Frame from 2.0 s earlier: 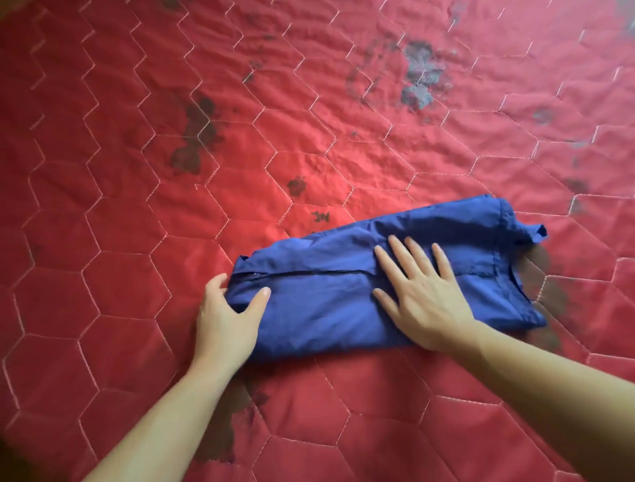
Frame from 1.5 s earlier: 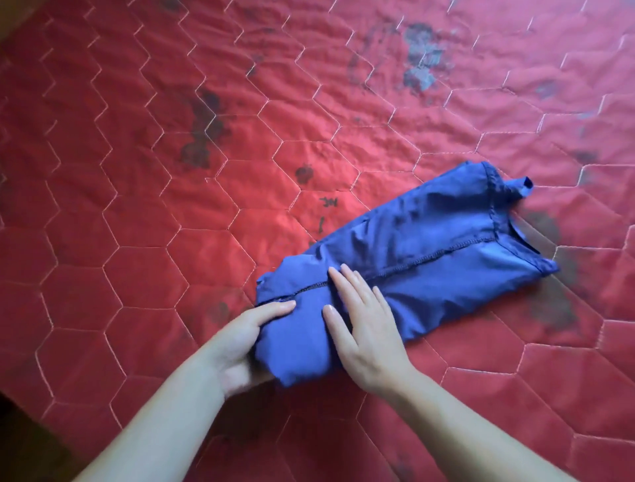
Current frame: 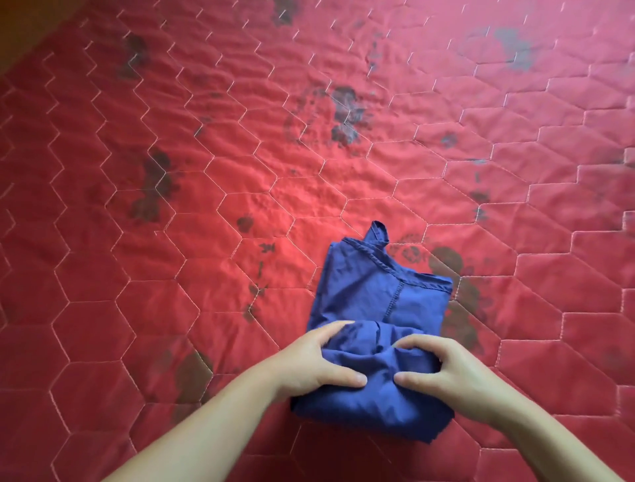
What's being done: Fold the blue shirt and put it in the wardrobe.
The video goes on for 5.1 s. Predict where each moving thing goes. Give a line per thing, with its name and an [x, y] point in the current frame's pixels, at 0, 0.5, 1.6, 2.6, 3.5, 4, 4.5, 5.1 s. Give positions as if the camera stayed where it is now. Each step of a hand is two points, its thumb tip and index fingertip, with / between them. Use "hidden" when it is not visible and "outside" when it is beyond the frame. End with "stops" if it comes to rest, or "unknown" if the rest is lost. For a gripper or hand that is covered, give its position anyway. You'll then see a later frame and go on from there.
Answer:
blue shirt: [377, 343] [381, 321] [380, 317] [349, 316] hidden hidden hidden hidden
left hand: [367, 385]/[367, 328] [361, 303]/[357, 273] [330, 275]/[318, 261] [308, 309]/[326, 311] unknown
right hand: [391, 380]/[386, 353] [413, 300]/[422, 256] [379, 258]/[386, 275] [396, 262]/[377, 279] unknown

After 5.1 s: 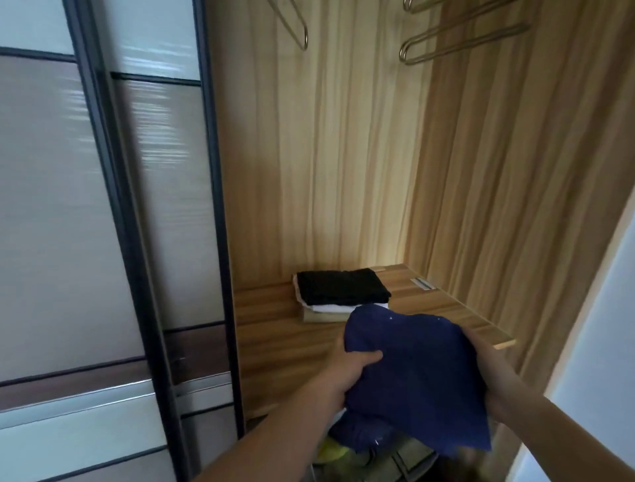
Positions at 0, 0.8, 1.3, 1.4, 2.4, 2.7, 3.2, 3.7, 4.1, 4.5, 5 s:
blue shirt: [417, 376] [354, 262] [348, 275] [348, 276] [369, 274] [369, 274] [369, 274] [369, 274] hidden hidden hidden
sliding wardrobe door: [179, 234] hidden hidden hidden [173, 193] [170, 185] [182, 203] [229, 214] [278, 214] [314, 202] [389, 201]
left hand: [384, 354]/[367, 326] [334, 256]/[318, 251] [323, 273]/[314, 264] [323, 274]/[315, 268] [244, 239]/[221, 160] [229, 249]/[198, 184] [238, 258]/[228, 182] [292, 243]/[327, 191] [359, 250]/[391, 192] [433, 243]/[469, 194] [503, 237]/[535, 194]
right hand: [452, 327]/[435, 338] [365, 244]/[367, 252] [356, 263]/[360, 268] [357, 265]/[361, 271] [244, 281]/[250, 269] [219, 298]/[228, 302] [244, 288]/[249, 300] [328, 277]/[334, 294] [420, 267]/[425, 283] [489, 257]/[484, 264] [482, 286]/[512, 281]

